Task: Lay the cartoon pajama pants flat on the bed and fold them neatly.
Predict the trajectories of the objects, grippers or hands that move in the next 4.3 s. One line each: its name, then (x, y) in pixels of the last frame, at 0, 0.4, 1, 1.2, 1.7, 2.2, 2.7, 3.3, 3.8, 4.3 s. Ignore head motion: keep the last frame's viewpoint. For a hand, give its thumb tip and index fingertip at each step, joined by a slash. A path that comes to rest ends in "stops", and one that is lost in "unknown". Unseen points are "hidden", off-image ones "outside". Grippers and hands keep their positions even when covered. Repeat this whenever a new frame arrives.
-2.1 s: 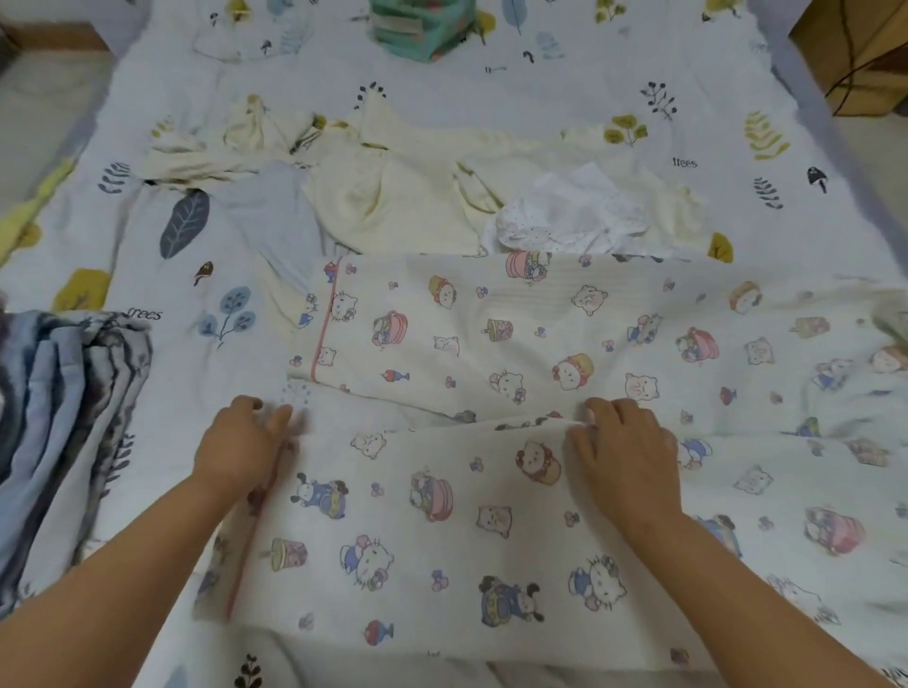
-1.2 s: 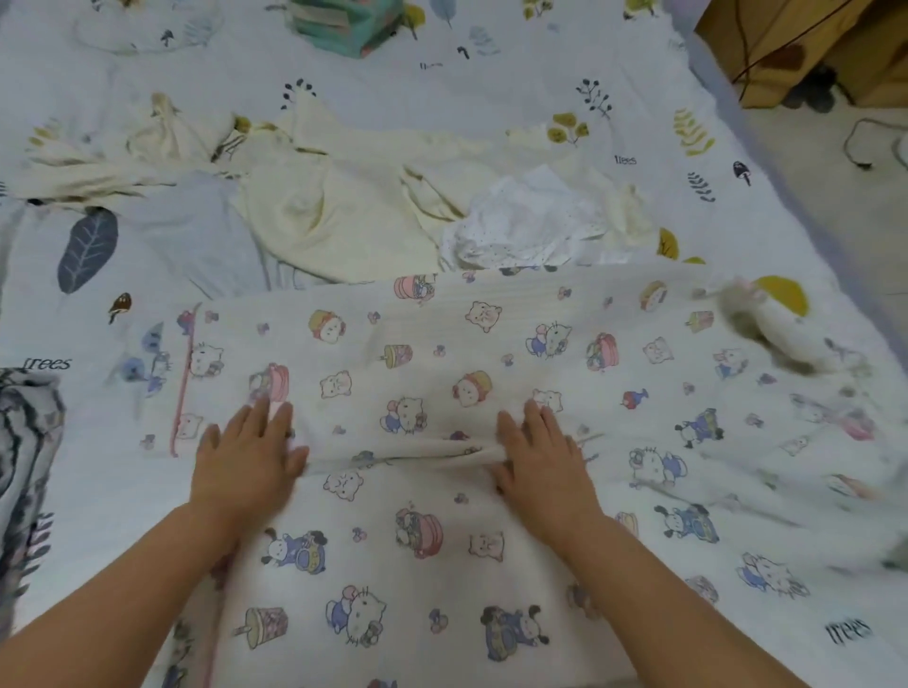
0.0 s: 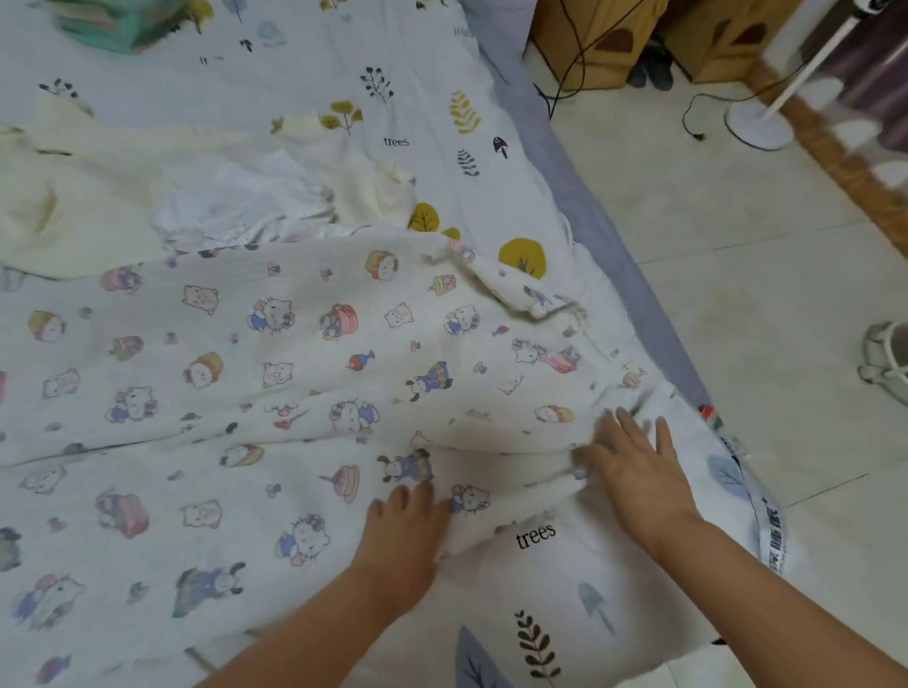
cartoon print pajama pants: (270, 433) (267, 378) (287, 345) (290, 341) (329, 327) (347, 327) (330, 330) (361, 403) (355, 416) (332, 418)
left hand: (433, 556)/(443, 496) (360, 421)/(367, 438) (272, 291)/(279, 282) (277, 285)/(278, 283) (314, 249)/(302, 255) (336, 219)/(327, 220) (447, 413)/(440, 357) (527, 461)/(530, 411) (417, 385)/(424, 373) (218, 480)/(188, 453)
right hand: (611, 464)/(578, 440) (622, 408)/(608, 406) (485, 330)/(481, 322) (506, 340)/(506, 341) (572, 237)/(587, 239) (586, 244)/(613, 253) (548, 317)/(584, 327) (650, 383)/(712, 362) (551, 390)/(554, 370) (370, 436)/(360, 404)

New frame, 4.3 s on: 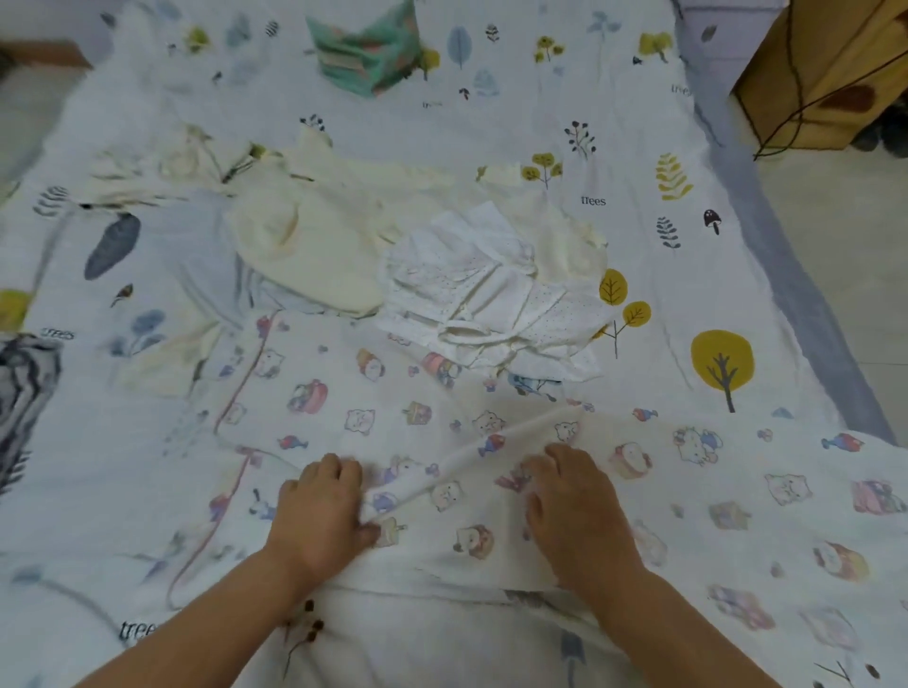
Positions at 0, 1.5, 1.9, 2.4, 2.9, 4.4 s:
cartoon print pajama pants: (497, 489) (407, 442) (401, 458) (416, 472) (418, 484) (552, 507)
left hand: (380, 516)/(358, 479) (267, 361)/(253, 332) (172, 420)/(139, 421) (134, 414)/(129, 419) (160, 435)/(149, 446) (347, 420)/(336, 442)
right hand: (534, 523)/(531, 486) (408, 360)/(428, 376) (346, 385)/(373, 353) (336, 488)/(356, 440) (392, 463)/(434, 419) (511, 524)/(537, 485)

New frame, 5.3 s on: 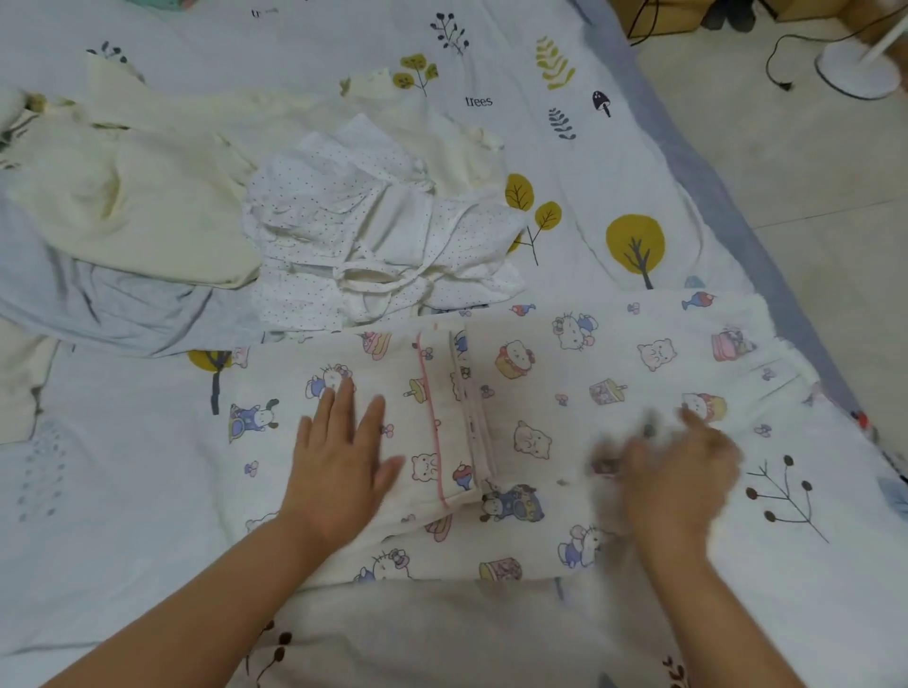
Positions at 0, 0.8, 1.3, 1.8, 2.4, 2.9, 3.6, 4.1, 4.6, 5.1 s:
cartoon print pajama pants: (504, 433) (426, 439) (432, 442) (413, 440) (405, 451) (415, 476) (402, 484) (415, 485) (414, 477) (337, 445)
left hand: (396, 449)/(374, 388) (349, 420)/(355, 394) (381, 397)/(378, 395) (278, 397)/(269, 415) (250, 397)/(257, 406) (361, 463)/(363, 403) (375, 544)/(363, 473) (276, 499)/(240, 465) (266, 519)/(266, 479) outside
right hand: (642, 434)/(687, 410) (503, 449)/(510, 400) (439, 550)/(424, 483) (478, 513)/(443, 436) (477, 336)/(481, 362) (400, 505)/(430, 443) (499, 504)/(513, 459) (484, 464)/(488, 456) (476, 471)/(457, 459) (395, 424)/(345, 422)

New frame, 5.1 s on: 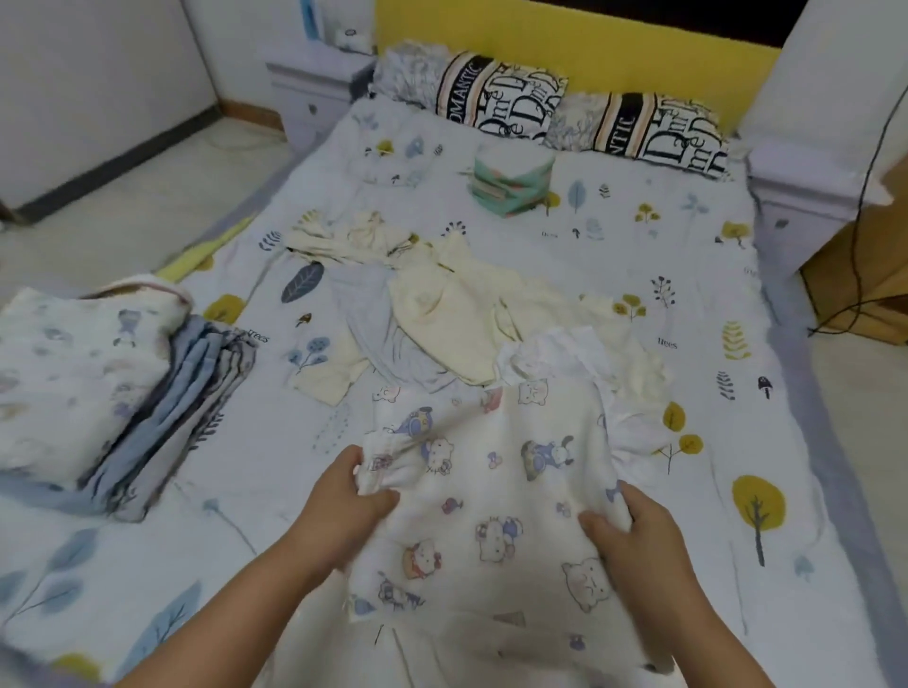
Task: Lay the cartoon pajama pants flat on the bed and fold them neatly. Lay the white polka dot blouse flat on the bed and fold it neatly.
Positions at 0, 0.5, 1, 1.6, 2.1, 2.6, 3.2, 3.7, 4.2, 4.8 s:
cartoon print pajama pants: (490, 511) hidden hidden outside outside outside hidden hidden hidden hidden
white polka dot blouse: (582, 369) (582, 369) (582, 369) (582, 369) (582, 369) (582, 369) (582, 369) (582, 369) (553, 391) (555, 359)
left hand: (395, 492)/(388, 469) (60, 442)/(29, 412) outside outside (6, 404)/outside outside (147, 316)/(160, 312) (427, 329)/(427, 325) (516, 359)/(531, 325) (554, 273)/(531, 284)
right hand: (586, 513)/(569, 499) (320, 354)/(297, 346) (65, 259)/(52, 260) (53, 284)/(49, 247) (78, 347)/(80, 307) (73, 324)/(76, 314) (260, 330)/(264, 325) (509, 360)/(503, 356) (550, 394)/(594, 347) (580, 332)/(599, 338)

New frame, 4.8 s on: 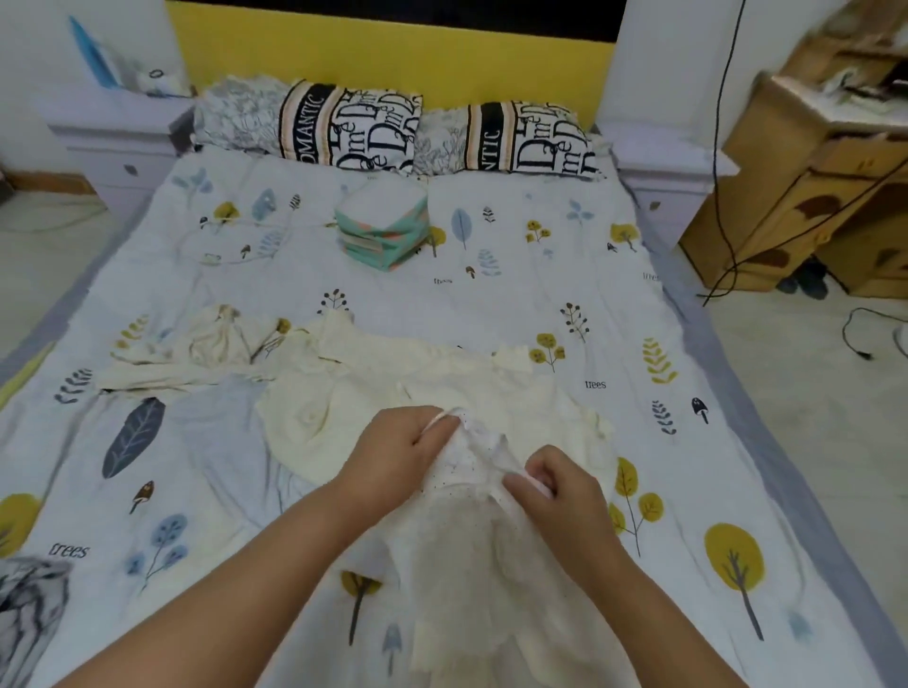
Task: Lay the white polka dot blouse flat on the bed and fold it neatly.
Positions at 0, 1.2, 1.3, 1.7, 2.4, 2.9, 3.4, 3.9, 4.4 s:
white polka dot blouse: (482, 553) hidden hidden hidden hidden hidden hidden outside (366, 671)

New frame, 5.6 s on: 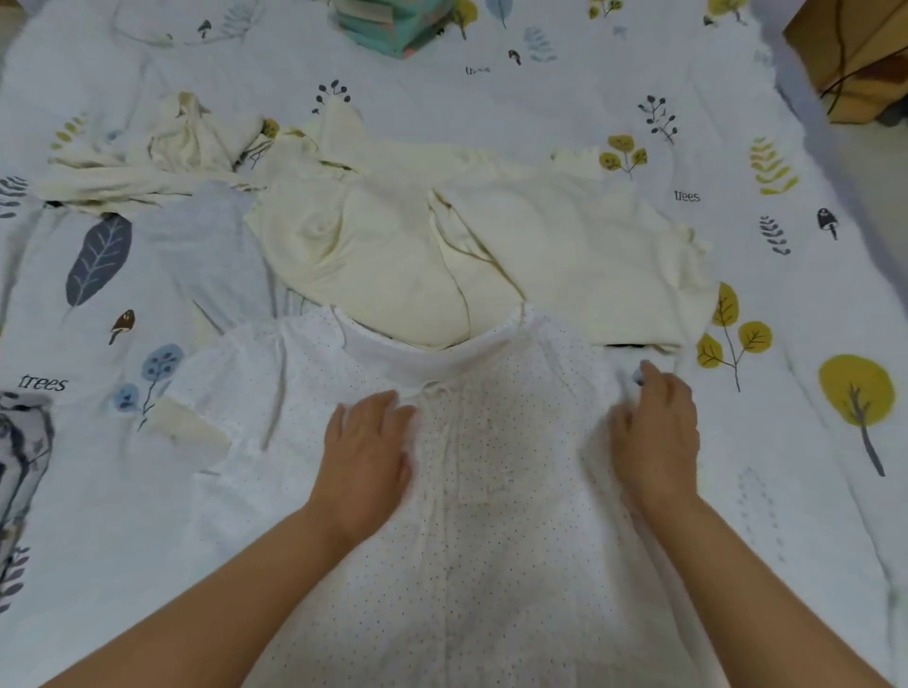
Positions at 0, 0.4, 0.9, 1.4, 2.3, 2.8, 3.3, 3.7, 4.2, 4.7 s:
white polka dot blouse: (454, 525) (449, 527) (450, 522) (449, 517) (438, 520) (404, 518) (390, 518) (392, 513) (410, 515) (412, 499)
left hand: (396, 458)/(405, 412) (530, 396)/(545, 393) (532, 385)/(516, 384) (488, 357)/(492, 379) (476, 384)/(486, 339) (213, 378)/(193, 382) (264, 380)/(234, 352) (311, 375)/(310, 383) (269, 366)/(250, 363) (293, 337)/(260, 306)
right hand: (624, 410)/(643, 365) (622, 383)/(631, 397) (553, 434)/(568, 426) (530, 427)/(533, 402) (515, 446)/(524, 412) (427, 435)/(417, 428) (454, 421)/(440, 416) (474, 418)/(458, 413) (510, 360)/(545, 338) (524, 331)/(552, 297)

